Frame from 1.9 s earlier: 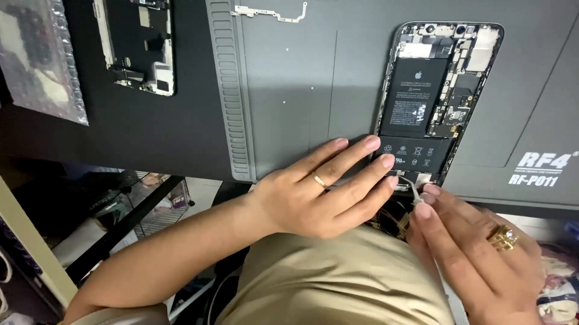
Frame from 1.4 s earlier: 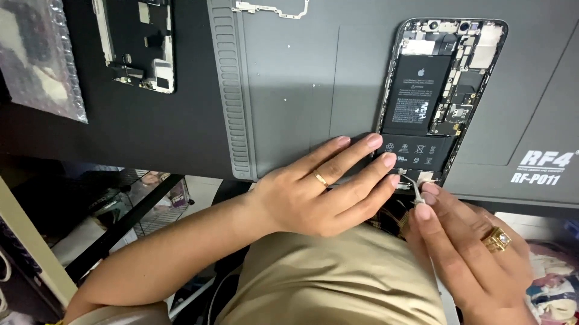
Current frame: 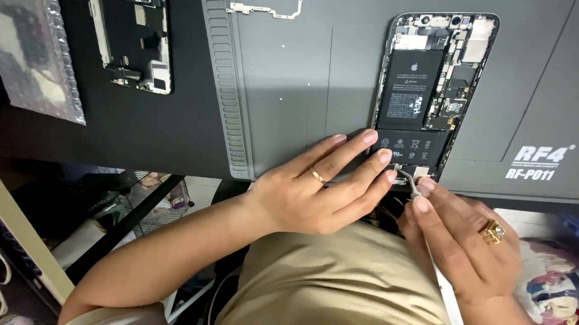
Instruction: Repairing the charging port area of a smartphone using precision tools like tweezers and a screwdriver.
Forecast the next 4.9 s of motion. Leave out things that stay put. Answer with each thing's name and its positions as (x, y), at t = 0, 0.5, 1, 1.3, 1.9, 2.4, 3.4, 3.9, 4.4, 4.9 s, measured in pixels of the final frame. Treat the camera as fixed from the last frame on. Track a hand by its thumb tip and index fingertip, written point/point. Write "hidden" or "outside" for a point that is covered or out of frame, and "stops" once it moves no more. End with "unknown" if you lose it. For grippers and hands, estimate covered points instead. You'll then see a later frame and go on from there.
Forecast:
curved metal tweezers: (436, 265) (461, 255) (457, 252) (462, 251) (445, 253) (447, 261) (497, 258) (488, 248) (483, 250) (479, 248)
left hand: (385, 189)/(392, 171) (384, 188)/(389, 171) (382, 188)/(387, 171) (384, 187)/(387, 172) (382, 189)/(386, 174) (382, 189)/(386, 174) (381, 191)/(380, 172) (380, 204)/(374, 172) (379, 197)/(382, 171) (379, 188)/(378, 170)
right hand: (412, 210)/(420, 203) (427, 199)/(429, 192) (421, 206)/(421, 189) (429, 203)/(429, 194) (418, 203)/(419, 193) (414, 208)/(416, 199) (445, 228)/(437, 204) (434, 219)/(434, 199) (423, 214)/(425, 200) (432, 220)/(422, 201)

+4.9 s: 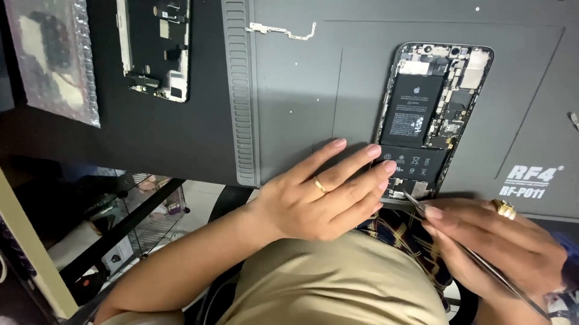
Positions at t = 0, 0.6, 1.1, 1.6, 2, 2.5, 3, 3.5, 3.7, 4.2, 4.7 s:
curved metal tweezers: (478, 257) (467, 259) (465, 262) (460, 260) (456, 262) (450, 263) (465, 259) (470, 259) (466, 258) (460, 258) (443, 262)
right hand: (433, 230)/(424, 211) (422, 232)/(423, 218) (420, 234)/(422, 221) (420, 226)/(419, 220) (419, 227)/(419, 220) (420, 236)/(415, 219) (427, 231)/(430, 226) (428, 221)/(429, 216) (424, 220)/(426, 217) (420, 222)/(424, 217) (420, 237)/(412, 220)

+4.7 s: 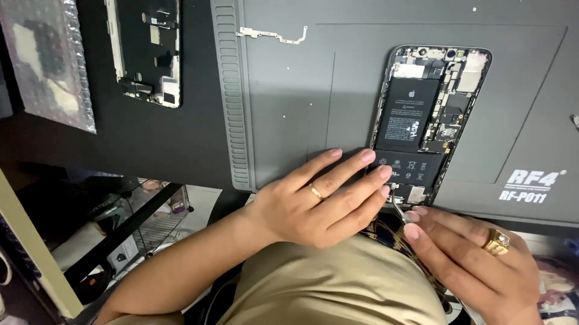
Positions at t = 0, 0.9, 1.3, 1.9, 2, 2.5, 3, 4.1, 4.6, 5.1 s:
curved metal tweezers: (439, 271) (448, 273) (444, 274) (439, 283) (438, 284) (484, 288) (488, 266) (479, 267) (481, 268) (479, 280)
left hand: (381, 204)/(385, 189) (382, 205)/(388, 190) (384, 205)/(391, 189) (389, 200)/(393, 190) (392, 199)/(392, 190) (387, 202)/(385, 193) (385, 214)/(385, 193) (389, 211)/(389, 192) (390, 210)/(395, 193) (395, 203)/(400, 193)
right hand: (415, 245)/(407, 228) (419, 233)/(416, 227) (421, 232)/(415, 231) (415, 230)/(412, 230) (415, 230)/(411, 229) (446, 245)/(439, 232) (433, 220)/(442, 203) (431, 214)/(430, 206) (435, 213)/(431, 205) (436, 223)/(435, 219)

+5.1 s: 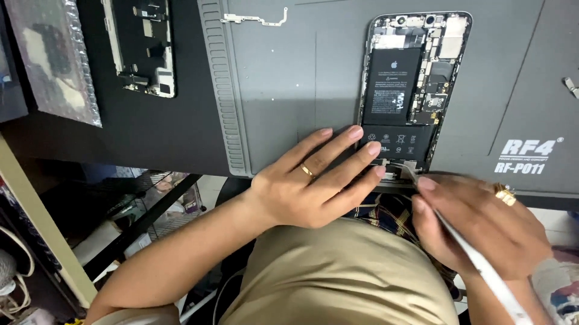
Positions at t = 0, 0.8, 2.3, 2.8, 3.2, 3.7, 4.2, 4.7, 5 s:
curved metal tweezers: (466, 247) (455, 246) (455, 247) (455, 248) (455, 248) (448, 251) (518, 244) (533, 240) outside
left hand: (382, 177)/(384, 165) (376, 175)/(378, 165) (375, 177)/(376, 166) (376, 175)/(378, 165) (375, 177)/(377, 164) (370, 188)/(375, 165) (376, 180)/(392, 166) (379, 190)/(405, 172) (387, 198)/(411, 177)
right hand: (423, 194)/(422, 190) (417, 195)/(415, 190) (415, 194)/(413, 192) (418, 188)/(414, 184) (417, 189)/(415, 183) (409, 187)/(406, 187) (479, 212)/(486, 188) (519, 217)/(516, 201) outside

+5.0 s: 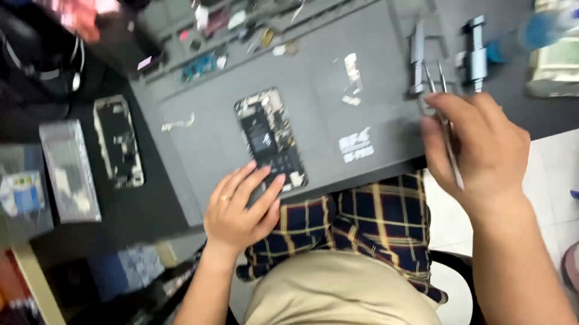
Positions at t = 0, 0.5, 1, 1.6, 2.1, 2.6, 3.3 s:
curved metal tweezers: (447, 131) (451, 40) (455, 34) (455, 34) hidden hidden hidden
dark gray precision screwdriver: hidden hidden outside outside (201, 33) (298, 168) (290, 181)
left hand: (277, 198)/(284, 179) (276, 208)/(273, 186) (149, 175)/(165, 140) (156, 165)/(162, 149) (189, 136)/(183, 141) (240, 140)/(219, 148) (241, 137)/(215, 150)
right hand: (434, 115)/(431, 101) (396, 101)/(435, 41) (357, 74)/(355, 44) outside (296, 16)/(306, 34) (328, 181)/(341, 175) (315, 189)/(324, 190)

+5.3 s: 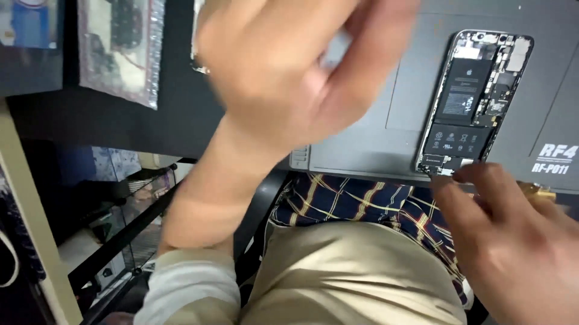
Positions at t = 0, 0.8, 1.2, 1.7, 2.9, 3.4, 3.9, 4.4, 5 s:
dark gray precision screwdriver: hidden (464, 199) (468, 201) (451, 198) (537, 206) (506, 200) (473, 185) (472, 190) (470, 196)
left hand: outside/(376, 8) (297, 143)/(306, 132) (303, 145)/(311, 134) (309, 132)/(316, 122) (308, 137)/(330, 113) (307, 138)/(329, 113) (304, 140)/(325, 117) (306, 147)/(323, 118) (303, 146)/(324, 117)
right hand: (454, 189)/(449, 190) (461, 198)/(445, 172) (464, 199)/(449, 182) (430, 202)/(431, 177) (524, 204)/(520, 193) (483, 193)/(492, 184) (450, 181)/(492, 207) (458, 202)/(449, 167) (467, 202)/(454, 177)

